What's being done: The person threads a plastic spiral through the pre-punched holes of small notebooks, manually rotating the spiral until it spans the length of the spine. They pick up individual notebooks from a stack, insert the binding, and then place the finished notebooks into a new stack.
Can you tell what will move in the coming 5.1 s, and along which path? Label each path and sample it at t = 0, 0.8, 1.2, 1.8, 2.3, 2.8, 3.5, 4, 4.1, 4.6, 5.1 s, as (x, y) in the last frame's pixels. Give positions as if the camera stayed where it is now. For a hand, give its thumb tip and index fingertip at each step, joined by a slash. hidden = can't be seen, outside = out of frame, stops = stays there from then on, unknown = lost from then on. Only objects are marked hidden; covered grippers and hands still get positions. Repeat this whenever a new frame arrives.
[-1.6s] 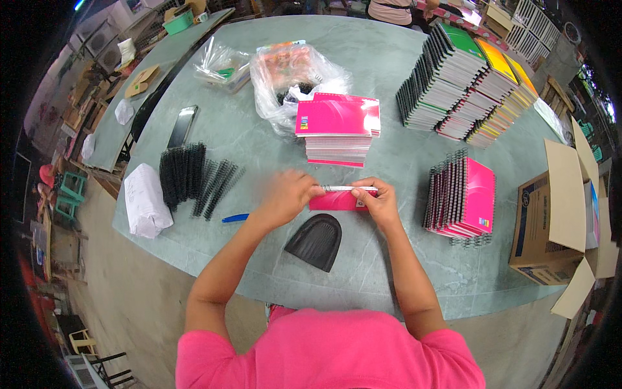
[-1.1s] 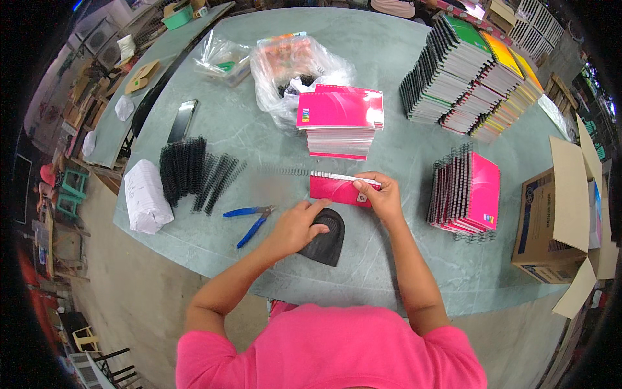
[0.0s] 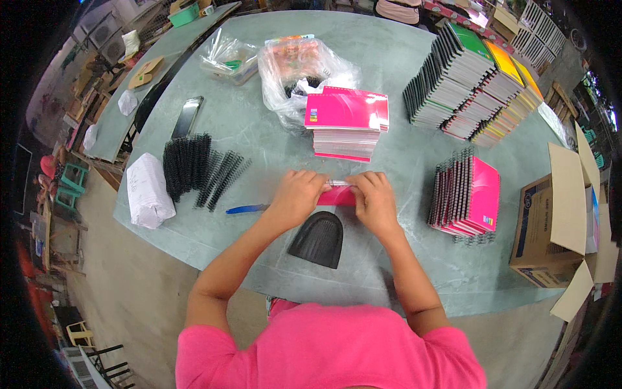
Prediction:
black rubber pad: (318, 240) (318, 240) (318, 240) (326, 243) (325, 229) (328, 201) (337, 216) (338, 258) stops
black plastic spiral coil: (328, 183) (276, 187) (322, 185) (297, 186) (304, 184) (317, 183) (332, 182) (319, 180) (321, 180) (337, 188) (343, 188)
left hand: (328, 195)/(326, 179) (325, 194)/(325, 183) (326, 192)/(323, 180) (328, 236)/(326, 211) (327, 217)/(327, 195) (321, 191)/(323, 173) (333, 196)/(337, 182) (347, 236)/(346, 222) (346, 216)/(346, 201) (334, 200)/(333, 184) (346, 197)/(341, 183)
right hand: (357, 193)/(351, 182) (339, 193)/(340, 185) (334, 191)/(336, 182) (330, 188)/(335, 182) (336, 191)/(337, 180) (352, 188)/(353, 183) (345, 200)/(339, 190) (344, 195)/(340, 182) (344, 198)/(338, 185) (351, 194)/(345, 184) (355, 196)/(353, 191)

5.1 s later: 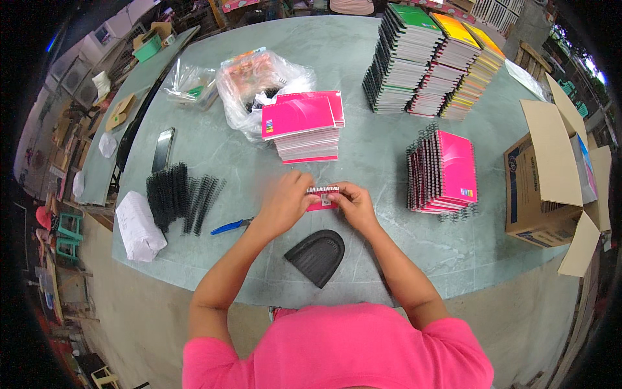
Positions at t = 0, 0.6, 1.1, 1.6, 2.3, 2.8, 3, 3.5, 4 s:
small pink notebook: (316, 199) (282, 201) (281, 200) (322, 206) (324, 206) (373, 170) (452, 148) (449, 164) (458, 166)
small pink notebook: (297, 117) (297, 117) (297, 117) (297, 117) (297, 117) (297, 117) (297, 117) (297, 117) (342, 160)
black plastic spiral coil: (314, 190) (285, 193) (285, 192) (320, 193) (318, 201) (388, 187) (485, 145) (480, 157) (475, 169)
left hand: (317, 198)/(310, 185) (334, 199)/(333, 189) (332, 202)/(334, 191) (330, 202)/(327, 187) (332, 208)/(322, 199) (354, 220)/(361, 190) (364, 227)/(373, 197) (331, 195)/(332, 179) (301, 184)/(303, 177)
right hand: (329, 195)/(326, 191) (332, 199)/(329, 193) (331, 199)/(330, 195) (329, 202)/(327, 196) (333, 205)/(330, 197) (377, 176)/(383, 157) (460, 149)/(467, 130) (470, 159)/(480, 142) (351, 158)/(350, 146)

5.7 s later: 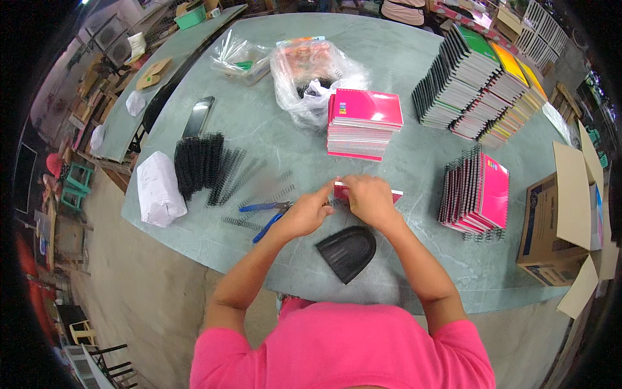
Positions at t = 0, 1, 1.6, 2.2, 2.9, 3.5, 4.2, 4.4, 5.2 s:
black rubber pad: (348, 253) (348, 253) (348, 253) (356, 254) (329, 168) (358, 191) (368, 198) (363, 166) (369, 175)
small pink notebook: (352, 192) (352, 189) (371, 191) (352, 189) (358, 183) (373, 190) (379, 191) (369, 183) (380, 187)
black plastic spiral coil: hidden (331, 185) (315, 181) (303, 178) hidden hidden hidden (370, 173) (347, 167)
left hand: (328, 202)/(333, 182) (331, 180)/(325, 190) (313, 183)/(310, 182) (352, 241)/(364, 216) (321, 170)/(323, 152) (344, 183)/(346, 167) (358, 181)/(363, 165) (355, 176)/(361, 160) (359, 176)/(360, 158)
right hand: (345, 190)/(347, 182) (342, 188)/(347, 185) (330, 183)/(334, 173) (356, 189)/(357, 179) (366, 192)/(364, 184) (365, 196)/(361, 189) (369, 192)/(363, 183) (370, 189)/(366, 181) (372, 193)/(367, 178)

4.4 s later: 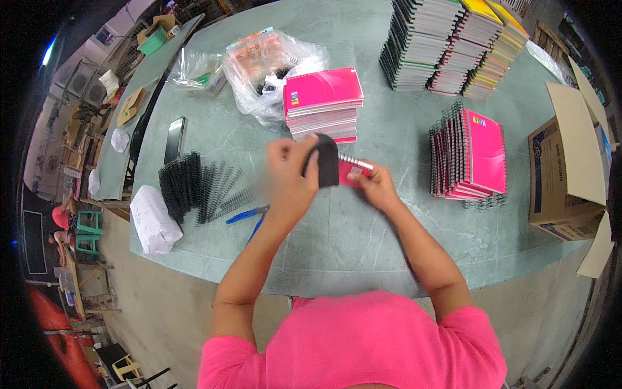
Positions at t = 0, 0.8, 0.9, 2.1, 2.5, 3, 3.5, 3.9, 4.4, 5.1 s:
black rubber pad: (323, 160) (330, 169) (338, 199) (334, 231) stops
small pink notebook: (346, 171) (358, 173) (335, 166) (314, 178) (306, 184) (373, 154) (492, 143) (485, 152) stops
small pink notebook: (323, 88) (323, 88) (323, 88) (323, 88) (323, 88) (323, 88) (323, 88) (324, 88) (380, 164) (329, 182)
black plastic spiral coil: (346, 159) (320, 159) (316, 158) (310, 175) (306, 183) (368, 150) (473, 140) (468, 149) stops
left hand: (323, 170)/(324, 152) (326, 169)/(322, 150) (329, 178)/(328, 160) (359, 189)/(363, 179) (355, 193)/(355, 186) (353, 181)/(348, 157) (348, 176)/(348, 165) (304, 117)/(302, 103) (336, 196)/(336, 184) (247, 189)/(252, 191)
right hand: (350, 176)/(344, 169) (352, 180)/(344, 166) (351, 185)/(341, 170) (354, 186)/(347, 184) (351, 190)/(343, 183) (404, 181)/(390, 155) (469, 180)/(481, 152) (460, 182)/(471, 152) (387, 162)/(385, 152) (330, 183)/(330, 177)

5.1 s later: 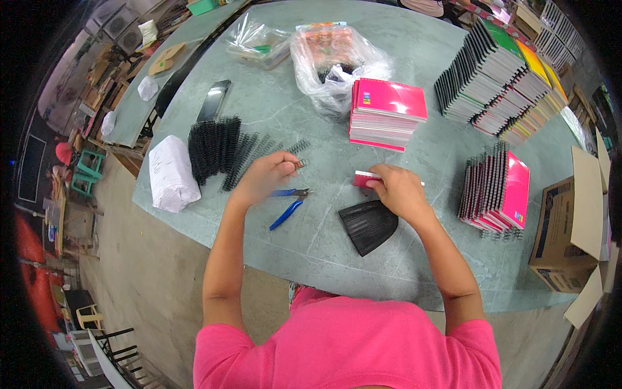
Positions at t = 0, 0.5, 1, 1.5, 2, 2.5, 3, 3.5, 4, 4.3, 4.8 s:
black rubber pad: (368, 226) (368, 226) (368, 226) (368, 226) (368, 226) (368, 226) (360, 179) (368, 205) (382, 203) (387, 201) (367, 239)
small pink notebook: (377, 180) (376, 183) (374, 177) (374, 180) (400, 182) (402, 183) (388, 178) (382, 177) (378, 175) (395, 186) (379, 178)
black plastic spiral coil: (297, 163) (345, 194) (320, 157) (354, 172) (353, 168) (336, 166) (344, 163) (352, 160) (360, 164) (366, 168) (378, 175)
left hand: (294, 165)/(296, 169) (345, 196)/(347, 184) (330, 164)/(320, 155) (352, 172)/(347, 173) (350, 176)/(343, 168) (360, 201)/(358, 185) (348, 176)/(353, 153) (362, 191)/(374, 176) (373, 182)/(381, 164) (378, 185)/(387, 167) (387, 202)/(389, 188)
right hand: (375, 181)/(377, 176) (366, 182)/(365, 174) (371, 176)/(367, 168) (372, 178)/(368, 170) (358, 171)/(361, 165) (361, 177)/(359, 164) (400, 177)/(398, 171) (393, 181)/(392, 173) (386, 189)/(384, 178) (384, 190)/(378, 181) (388, 188)/(381, 174)

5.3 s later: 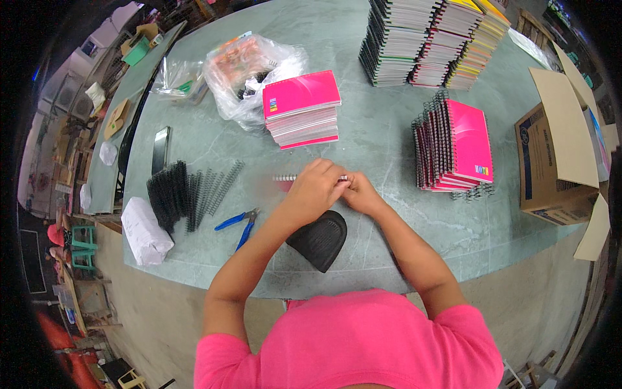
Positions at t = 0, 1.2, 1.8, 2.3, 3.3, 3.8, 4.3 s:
small pink notebook: (294, 183) (345, 159) (469, 134) stops
small pink notebook: (301, 93) (301, 93) (301, 93) (301, 93) (365, 145) (316, 184) (311, 183)
black plastic spiral coil: (291, 178) (348, 159) (490, 135) (493, 140) stops
left hand: (344, 187)/(344, 174) (325, 194)/(328, 173) (345, 203)/(351, 185) (385, 206)/(385, 211) (330, 173)/(329, 162) (226, 209)/(221, 204) (206, 181)/(204, 167)
right hand: (332, 188)/(325, 187) (346, 166)/(347, 159) (490, 137)/(491, 123) (369, 307)/(351, 300) (366, 143)/(361, 135) (315, 188)/(322, 181) (308, 179)/(309, 173)

